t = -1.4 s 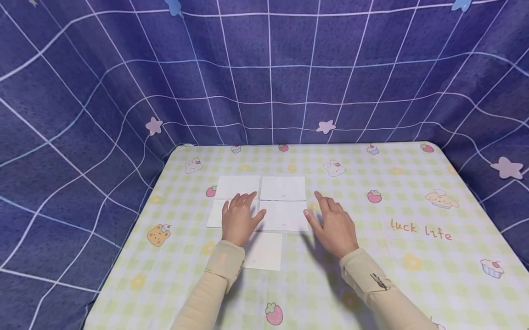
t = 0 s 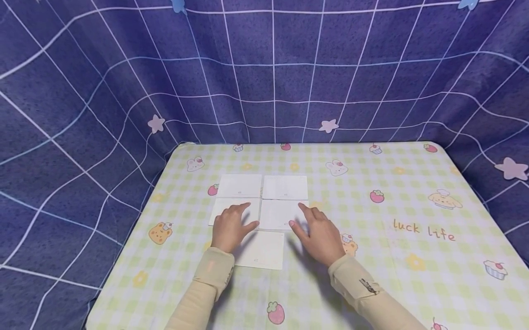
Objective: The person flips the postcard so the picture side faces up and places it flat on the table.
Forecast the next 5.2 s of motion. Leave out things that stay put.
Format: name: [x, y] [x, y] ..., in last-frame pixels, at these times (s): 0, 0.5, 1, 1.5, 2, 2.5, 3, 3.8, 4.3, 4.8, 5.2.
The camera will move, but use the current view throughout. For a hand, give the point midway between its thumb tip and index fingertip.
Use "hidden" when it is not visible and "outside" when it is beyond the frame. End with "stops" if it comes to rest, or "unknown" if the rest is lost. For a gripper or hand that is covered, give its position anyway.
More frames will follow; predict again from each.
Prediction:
left hand: [248, 213] [247, 220] [244, 228] [240, 236] [237, 242] [236, 243] [236, 244] [235, 241] [231, 245] stops
right hand: [290, 213] [285, 219] [280, 226] [276, 235] [273, 244] [273, 247] [272, 247] [271, 246] [271, 244] [274, 240] [274, 247]

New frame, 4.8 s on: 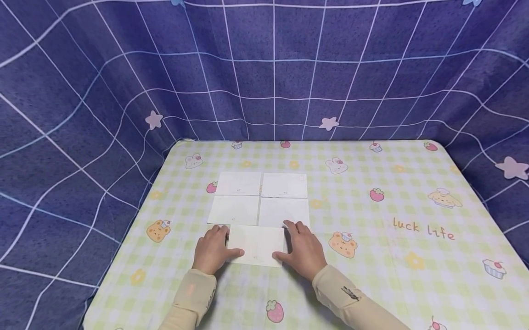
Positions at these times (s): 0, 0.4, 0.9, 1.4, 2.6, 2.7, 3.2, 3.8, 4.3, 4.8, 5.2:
green postcard with white back: [256, 246] [256, 246] [255, 245] [263, 238] [299, 223] [302, 223] [313, 222] [321, 223] [324, 224] [326, 223] [327, 221]
left hand: [230, 247] [230, 248] [230, 248] [237, 241] [269, 228] [271, 228] [282, 226] [289, 226] [291, 224] [292, 225] [294, 219]
right hand: [273, 239] [273, 246] [275, 251] [283, 244] [319, 227] [322, 227] [334, 226] [342, 227] [344, 228] [348, 224] [358, 221]

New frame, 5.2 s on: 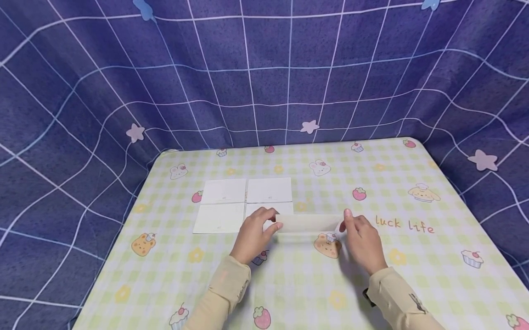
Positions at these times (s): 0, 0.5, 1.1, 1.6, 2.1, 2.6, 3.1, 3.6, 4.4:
green postcard with white back: [308, 223] [308, 224] [305, 228] [306, 230] [309, 230] [317, 231] [330, 235] [342, 241] [350, 251]
left hand: [276, 223] [275, 223] [269, 227] [269, 230] [276, 228] [285, 232] [296, 236] [307, 242] [315, 248]
right hand: [338, 221] [331, 225] [324, 228] [325, 231] [328, 230] [336, 232] [349, 237] [360, 239] [370, 250]

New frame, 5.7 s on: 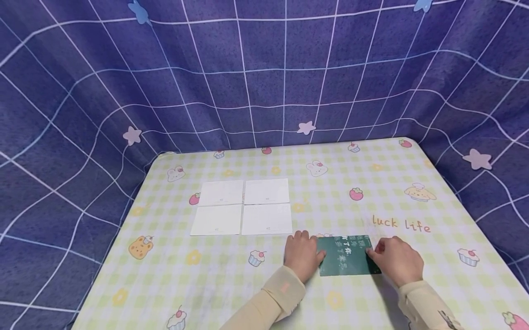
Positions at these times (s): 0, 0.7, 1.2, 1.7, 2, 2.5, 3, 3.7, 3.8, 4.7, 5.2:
left hand: [314, 249] [310, 248] [299, 238] [283, 229] [270, 226] [256, 223] [249, 219] [242, 215] stops
right hand: [367, 254] [363, 244] [352, 238] [334, 229] [321, 226] [305, 224] [294, 224] [286, 216] stops

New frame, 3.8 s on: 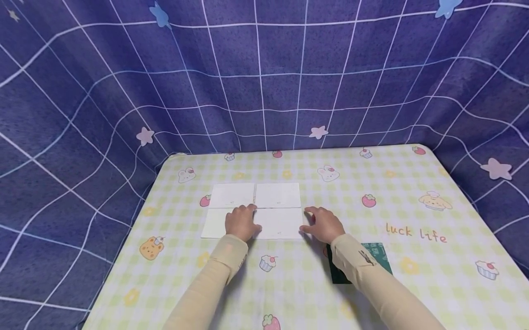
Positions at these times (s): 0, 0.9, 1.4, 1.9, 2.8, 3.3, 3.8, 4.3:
left hand: [253, 218] [253, 220] [254, 221] [254, 221] [252, 219] [253, 227] stops

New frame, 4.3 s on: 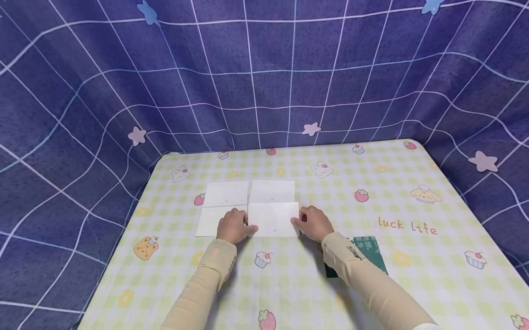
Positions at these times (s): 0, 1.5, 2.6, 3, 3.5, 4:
green postcard with white back: [274, 220] [290, 215] [305, 209] [309, 208] [310, 204] [311, 209]
left hand: [245, 228] [262, 223] [274, 214] [278, 210] stops
right hand: [291, 223] [308, 219] [323, 212] [330, 208] [335, 208] [330, 210]

